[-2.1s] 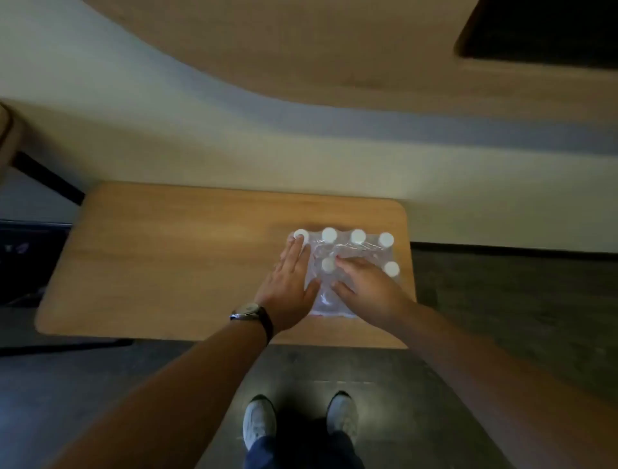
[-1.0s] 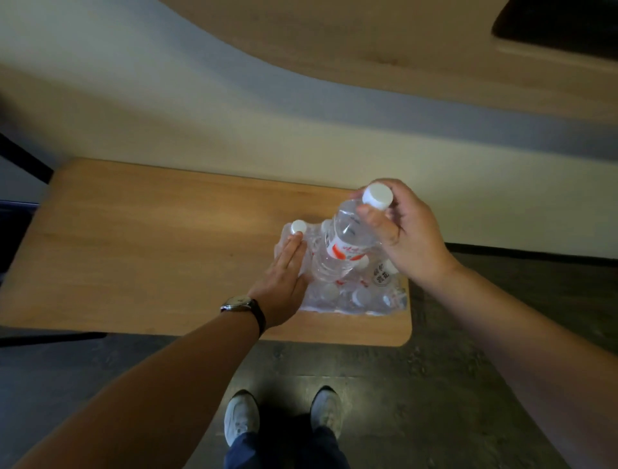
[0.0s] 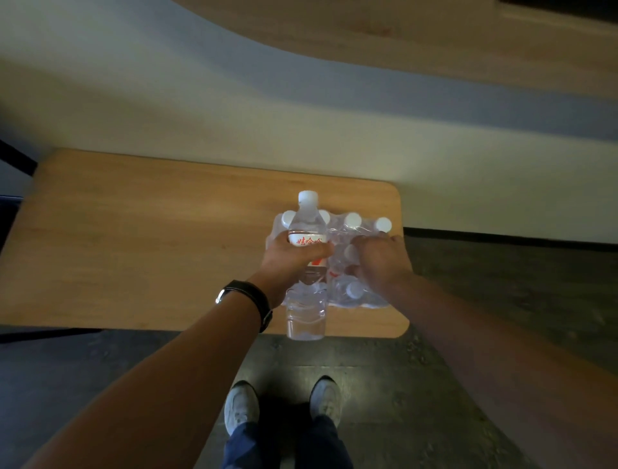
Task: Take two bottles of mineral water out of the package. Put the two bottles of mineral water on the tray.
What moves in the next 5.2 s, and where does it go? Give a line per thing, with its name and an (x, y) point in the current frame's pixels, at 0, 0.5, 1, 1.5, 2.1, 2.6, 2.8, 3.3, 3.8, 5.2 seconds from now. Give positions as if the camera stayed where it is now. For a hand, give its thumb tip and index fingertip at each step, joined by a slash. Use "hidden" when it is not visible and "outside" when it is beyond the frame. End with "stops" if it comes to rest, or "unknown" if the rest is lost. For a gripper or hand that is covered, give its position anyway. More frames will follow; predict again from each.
red-label water bottle: (307, 268) (309, 269) (307, 272) (140, 350) hidden hidden hidden hidden hidden outside
red-label water bottle: (351, 261) (374, 243) (372, 264) (227, 324) hidden hidden hidden hidden hidden outside
left hand: (332, 250)/(324, 246) (334, 251)/(326, 242) (336, 253)/(324, 242) (154, 324)/(143, 307) unknown
right hand: (343, 267)/(356, 251) (393, 234)/(400, 211) (352, 231)/(361, 214) (154, 278)/(198, 247) unknown

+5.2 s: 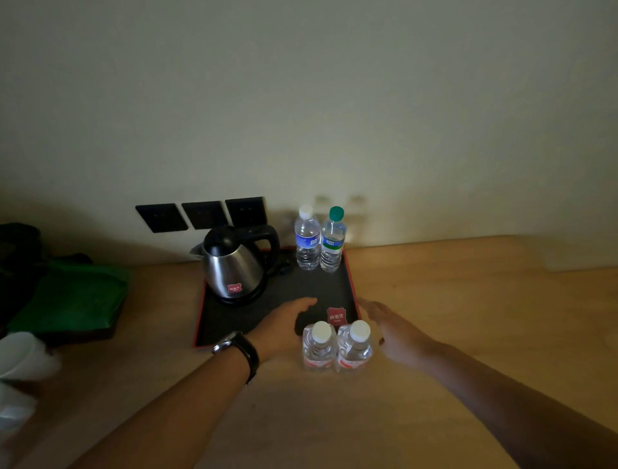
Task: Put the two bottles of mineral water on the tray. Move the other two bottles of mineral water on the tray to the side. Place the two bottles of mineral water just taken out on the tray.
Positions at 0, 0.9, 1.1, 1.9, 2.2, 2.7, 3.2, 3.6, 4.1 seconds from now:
red-label water bottle: (320, 352) (320, 352) (320, 352) (320, 352) (320, 352) (320, 352) (320, 352) (320, 352) (318, 338)
red-label water bottle: (354, 351) (354, 351) (354, 351) (354, 351) (354, 351) (354, 351) (354, 351) (352, 345) (352, 334)
blue-label bottle with white cap: (307, 240) (309, 241) (322, 233) (499, 284) (532, 305) stops
water bottle with green cap: (332, 241) (333, 240) (349, 235) (541, 296) (583, 320) (568, 328) stops
left hand: (309, 342)/(315, 301) (319, 235)/(310, 215) (335, 222)/(327, 204) (527, 281)/(524, 255) (566, 307)/(565, 279) (554, 302)/(539, 262) (395, 254)/(390, 252) (325, 293)/(326, 298) (339, 354)/(326, 320)
right hand: (383, 341)/(358, 294) (328, 238)/(334, 216) (345, 233)/(351, 209) (536, 295)/(551, 270) (574, 319)/(597, 295) (561, 301)/(588, 269) (406, 279)/(403, 262) (342, 352)/(334, 311) (338, 354)/(339, 315)

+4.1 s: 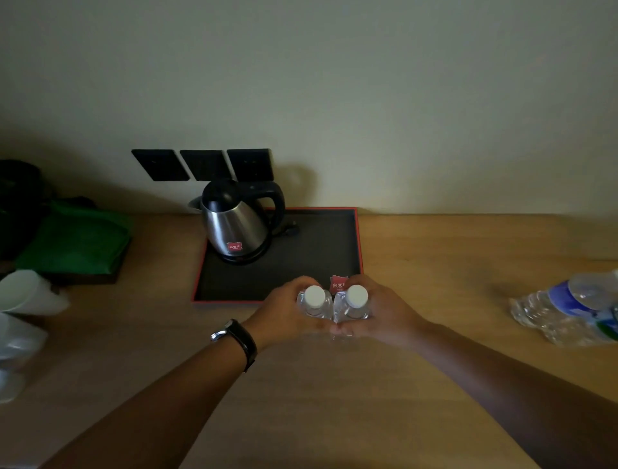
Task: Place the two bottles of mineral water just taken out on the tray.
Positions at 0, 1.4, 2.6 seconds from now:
red-label water bottle: (316, 308) (318, 199) (318, 200)
red-label water bottle: (352, 308) (345, 200) (347, 198)
left hand: (334, 329)/(324, 292) (332, 188)/(308, 173) (326, 212)/(307, 196)
right hand: (333, 329)/(340, 287) (333, 196)/(354, 172) (334, 214)/(352, 189)

